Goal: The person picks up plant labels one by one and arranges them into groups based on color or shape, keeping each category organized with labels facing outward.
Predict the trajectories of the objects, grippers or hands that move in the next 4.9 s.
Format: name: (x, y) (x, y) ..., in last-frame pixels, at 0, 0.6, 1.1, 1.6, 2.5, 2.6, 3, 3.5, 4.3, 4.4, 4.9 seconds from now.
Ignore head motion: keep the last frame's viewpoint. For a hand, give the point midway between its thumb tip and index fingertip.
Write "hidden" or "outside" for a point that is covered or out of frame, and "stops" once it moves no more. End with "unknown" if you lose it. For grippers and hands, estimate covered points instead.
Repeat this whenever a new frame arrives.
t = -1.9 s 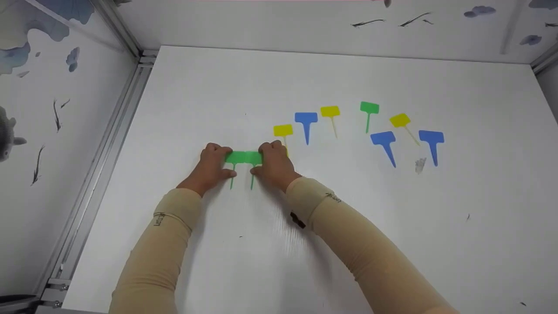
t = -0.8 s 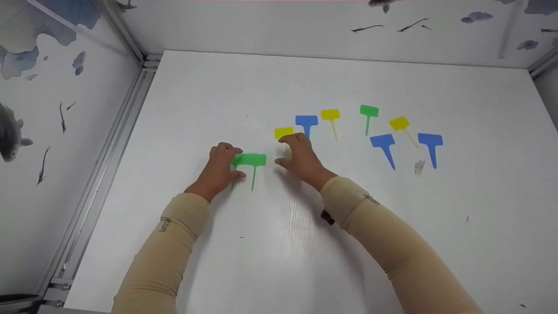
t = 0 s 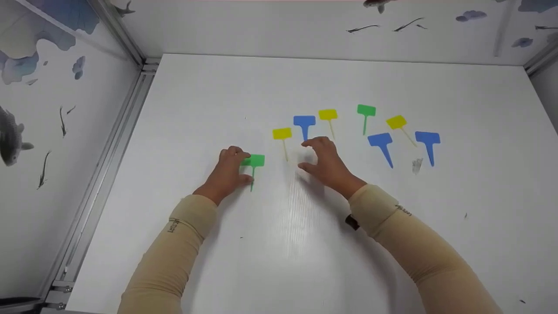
right hand: (305, 156) (327, 158) (343, 155) (347, 155) (357, 143) (359, 143) (363, 138) (367, 128) (372, 121) stops

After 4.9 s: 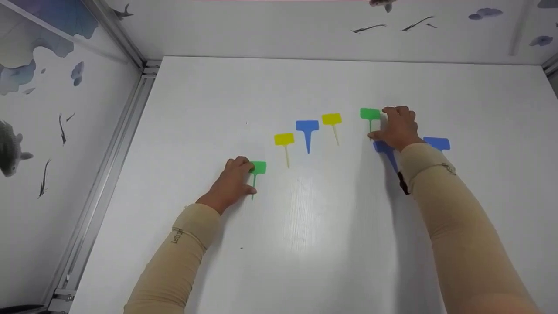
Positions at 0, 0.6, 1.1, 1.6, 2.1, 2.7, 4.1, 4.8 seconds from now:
right hand: (379, 123) (376, 122) (375, 123) (376, 123) (378, 120) (378, 120) (379, 116) (383, 113)

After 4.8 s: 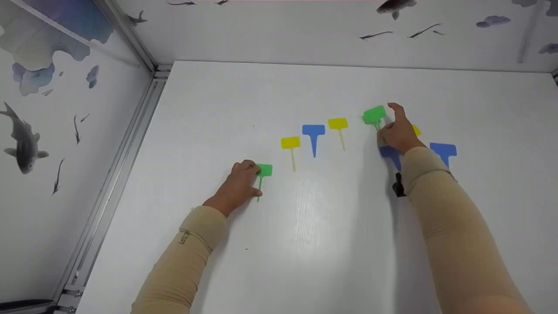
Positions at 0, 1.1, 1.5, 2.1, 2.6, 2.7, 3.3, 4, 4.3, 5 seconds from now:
green plant label: (375, 117) (384, 114) (380, 122) (367, 136) (353, 145) (349, 147) (336, 155) (318, 161) (309, 163) (294, 169)
right hand: (390, 118) (392, 118) (386, 126) (374, 140) (361, 150) (358, 151) (346, 158) (326, 165) (318, 167) (303, 173)

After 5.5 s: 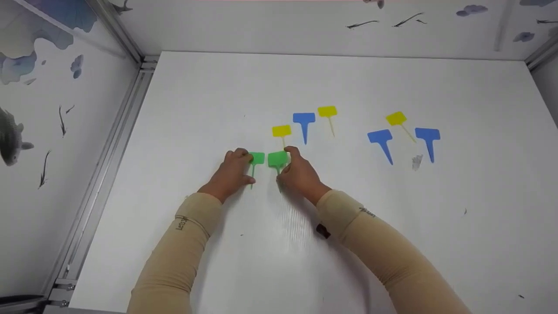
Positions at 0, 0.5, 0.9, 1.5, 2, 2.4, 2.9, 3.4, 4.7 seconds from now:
left hand: (260, 170) (260, 170) (260, 170) (260, 170) (260, 170) (260, 171) (260, 170) (259, 170) (266, 154)

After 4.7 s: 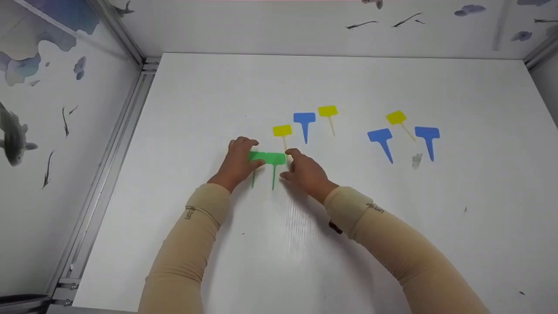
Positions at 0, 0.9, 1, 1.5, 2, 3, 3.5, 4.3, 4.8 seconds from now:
left hand: (267, 154) (278, 139) (280, 139) (285, 137) (288, 138) (288, 139) (287, 137) (291, 136) (292, 135)
right hand: (288, 165) (307, 166) (309, 166) (318, 168) (319, 171) (320, 172) (322, 172) (327, 169) (330, 169)

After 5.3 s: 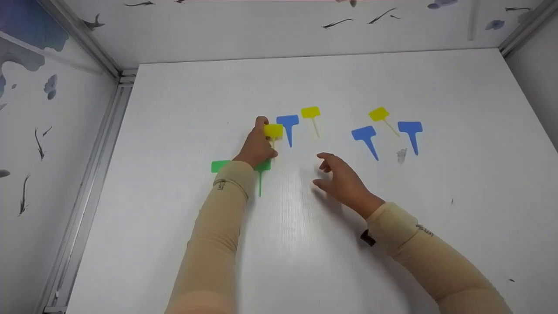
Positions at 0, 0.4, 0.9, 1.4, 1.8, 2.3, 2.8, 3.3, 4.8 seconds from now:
yellow plant label: (273, 133) (273, 132) (277, 132) (279, 141) (281, 145) (283, 150) (285, 155) (287, 159) (285, 160)
left hand: (278, 139) (277, 138) (281, 138) (282, 146) (284, 150) (287, 155) (290, 160) stops

